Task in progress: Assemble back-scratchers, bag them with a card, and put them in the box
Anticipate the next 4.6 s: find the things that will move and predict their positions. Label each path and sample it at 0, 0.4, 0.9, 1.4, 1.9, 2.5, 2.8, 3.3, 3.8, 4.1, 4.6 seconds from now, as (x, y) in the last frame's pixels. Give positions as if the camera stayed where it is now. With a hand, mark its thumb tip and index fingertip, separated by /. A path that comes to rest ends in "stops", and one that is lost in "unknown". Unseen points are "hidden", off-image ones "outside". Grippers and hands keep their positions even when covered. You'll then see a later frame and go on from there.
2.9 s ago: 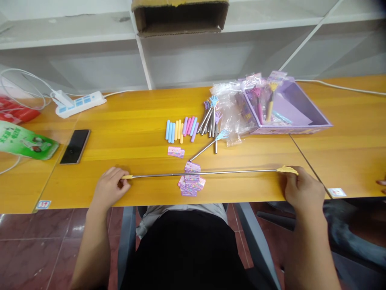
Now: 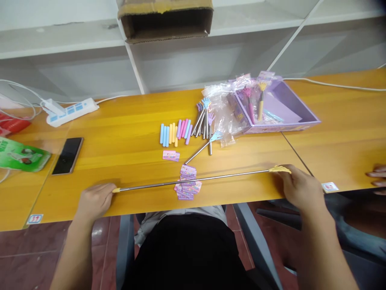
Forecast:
yellow telescopic back-scratcher: (198, 180) (198, 175) (198, 177) (196, 178) (191, 180) (175, 187) (173, 166) (164, 139) (165, 142) (174, 158) (182, 170)
clear plastic bag: hidden hidden hidden hidden hidden hidden hidden hidden (243, 85) (173, 129) (164, 151)
left hand: (111, 188)/(114, 193) (117, 184)/(118, 190) (117, 184)/(119, 190) (123, 189)/(125, 196) (148, 188)/(149, 195) (160, 187)/(161, 194) (159, 174)/(163, 177) (158, 148)/(160, 144) (163, 156)/(167, 157) (179, 175)/(183, 171) (186, 191)/(186, 195)
right hand: (280, 171)/(277, 168) (280, 168)/(274, 166) (278, 168)/(273, 167) (270, 168)/(269, 168) (235, 174)/(234, 175) (200, 185)/(200, 189) (215, 150)/(216, 154) (223, 128)/(235, 119) (244, 112)/(246, 107) (196, 166)/(198, 160) (181, 179)/(178, 179)

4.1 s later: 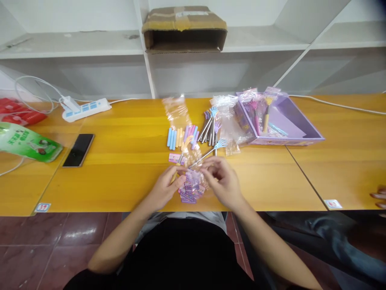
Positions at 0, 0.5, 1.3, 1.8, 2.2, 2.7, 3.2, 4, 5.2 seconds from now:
yellow telescopic back-scratcher: (181, 160) (188, 172) (198, 185) (197, 184) (191, 183) (180, 177) (171, 179) (168, 176) (173, 176)
clear plastic bag: (183, 133) (172, 153) (141, 155) (140, 156) (146, 154) (145, 159) (155, 169) (162, 168) (169, 171)
left hand: (185, 177)/(188, 173) (190, 193)/(190, 197) (159, 168)/(159, 171) (165, 170)/(165, 170) (171, 173)/(170, 171) (161, 168)/(161, 168) (181, 182)/(181, 183) (190, 193)/(192, 194) (188, 193)/(188, 196)
right hand: (202, 169)/(204, 164) (186, 181)/(183, 181) (202, 190)/(202, 187) (202, 188)/(202, 186) (195, 190)/(194, 184) (205, 191)/(202, 188) (192, 201)/(200, 196) (186, 204)/(192, 196) (195, 208)/(194, 206)

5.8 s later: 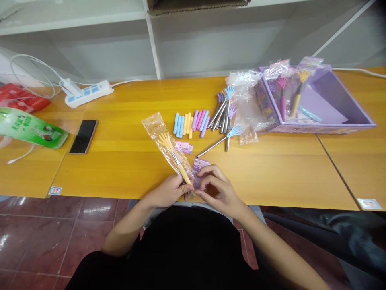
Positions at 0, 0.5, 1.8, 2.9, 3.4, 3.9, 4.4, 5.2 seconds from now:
yellow telescopic back-scratcher: (179, 164) (179, 164) (178, 167) (186, 171) (173, 202) stops
clear plastic bag: (171, 155) (171, 155) (170, 161) (184, 160) (173, 194) stops
pink and purple label card: hidden hidden hidden hidden hidden (200, 170) (197, 176) (181, 160)
left hand: (196, 185)/(191, 190) (197, 186)/(194, 188) (202, 191)/(200, 189) (181, 178)/(184, 166) (173, 164)/(171, 169) (175, 163)/(174, 162) (174, 161)/(174, 164) (180, 167)/(181, 163)
right hand: (197, 192)/(201, 191) (198, 187)/(205, 190) (202, 182)/(209, 184) (195, 199)/(198, 201) (194, 198)/(195, 198) (204, 169)/(207, 162) (197, 184)/(194, 182) (185, 159)/(179, 154)

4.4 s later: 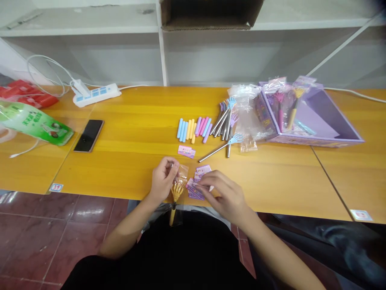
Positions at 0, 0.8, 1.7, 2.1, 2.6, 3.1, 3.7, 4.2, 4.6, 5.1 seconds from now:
pink and purple label card: (200, 179) (184, 162) (186, 163) (184, 165) (187, 166) (188, 168) (187, 173) (186, 172) (184, 173) (189, 170)
left hand: (178, 163)/(177, 166) (184, 169)/(184, 166) (185, 169)/(184, 164) (186, 170)/(185, 164) (191, 179)/(184, 157) (192, 178)/(189, 160) (194, 180)/(189, 168) (193, 180)/(179, 158) (190, 178)/(185, 171) (187, 173)/(184, 172)
right hand: (200, 186)/(197, 185) (189, 162)/(183, 157) (189, 164)/(184, 158) (192, 161)/(187, 152) (193, 158)/(196, 163) (195, 157)/(198, 163) (194, 158)/(196, 162) (195, 161)/(196, 167) (187, 171)/(192, 168) (186, 174)/(185, 171)

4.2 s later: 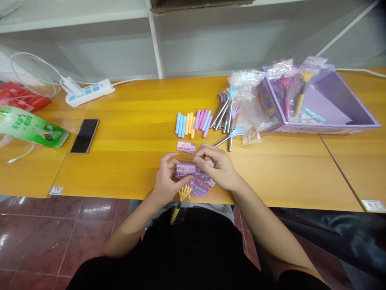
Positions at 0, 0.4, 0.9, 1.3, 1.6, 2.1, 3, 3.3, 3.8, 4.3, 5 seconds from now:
yellow telescopic back-scratcher: (179, 204) (179, 203) (179, 205) (177, 205) (177, 204) (339, 95) (286, 100) (287, 95) stops
clear plastic bag: (182, 195) (182, 195) (182, 195) (180, 197) (179, 195) outside (284, 92) (285, 88) stops
pink and purple label card: (186, 170) (184, 171) (188, 167) (184, 172) (181, 169) outside (280, 67) (281, 62) stops
metal shaft with blue claw: (225, 139) (225, 139) (225, 139) (225, 139) (225, 139) (225, 139) (225, 139) (225, 139) (225, 139) (226, 138) (226, 157)
blue handle sleeve: (178, 123) (178, 123) (178, 123) (178, 123) (178, 123) (178, 123) (178, 123) (178, 123) (178, 123) (174, 119) (172, 155)
left hand: (193, 178)/(178, 155) (190, 176)/(185, 169) (186, 170)/(184, 170) (182, 169)/(180, 165) (177, 168)/(171, 158) (177, 173)/(176, 174) (177, 178)/(177, 178) (179, 177)/(179, 176) (170, 150)/(169, 147) (170, 125)/(169, 126) (165, 162)/(167, 159)
right hand: (194, 158)/(196, 165) (187, 169)/(192, 165) (186, 172)/(184, 168) (181, 189)/(181, 181) (178, 200)/(184, 191) outside/(340, 82) (279, 88)/(286, 88) (293, 71)/(293, 69) (245, 134)/(236, 130) (243, 130)/(242, 131) (257, 154)/(256, 151)

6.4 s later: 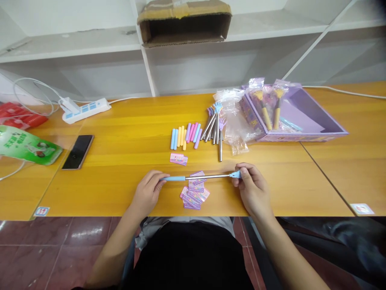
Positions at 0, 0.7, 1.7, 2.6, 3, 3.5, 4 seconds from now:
metal shaft with blue claw: (213, 176) (214, 177) hidden (210, 186) (209, 189) stops
blue handle sleeve: (174, 179) (173, 180) (169, 180) (177, 188) (180, 188) (183, 189) (184, 189)
left hand: (164, 180)/(170, 176) (166, 183)/(170, 178) (162, 182)/(166, 178) (170, 189)/(174, 185) (173, 191)/(178, 187) (176, 191)/(180, 188) (178, 192)/(181, 188)

